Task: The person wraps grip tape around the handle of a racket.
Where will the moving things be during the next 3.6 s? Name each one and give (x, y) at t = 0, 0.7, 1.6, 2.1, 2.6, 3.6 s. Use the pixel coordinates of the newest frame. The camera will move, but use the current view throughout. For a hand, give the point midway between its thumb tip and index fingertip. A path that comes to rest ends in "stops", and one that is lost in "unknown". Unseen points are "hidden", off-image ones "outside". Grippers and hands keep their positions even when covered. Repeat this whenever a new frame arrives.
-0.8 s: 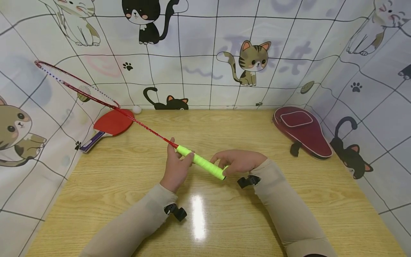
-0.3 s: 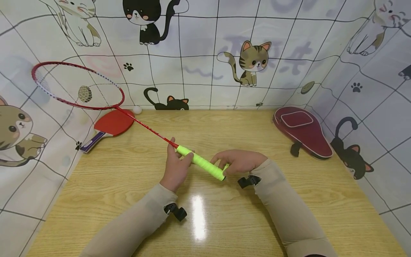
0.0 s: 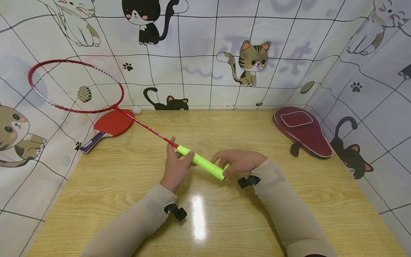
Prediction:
red badminton racket with neon green grip tape: (134, 119) (133, 118) (132, 122) (132, 123) (134, 123) (152, 132)
left hand: (185, 144) (186, 144) (188, 143) (189, 144) (189, 144) (199, 148)
right hand: (219, 171) (220, 171) (223, 168) (225, 166) (224, 164) (228, 166)

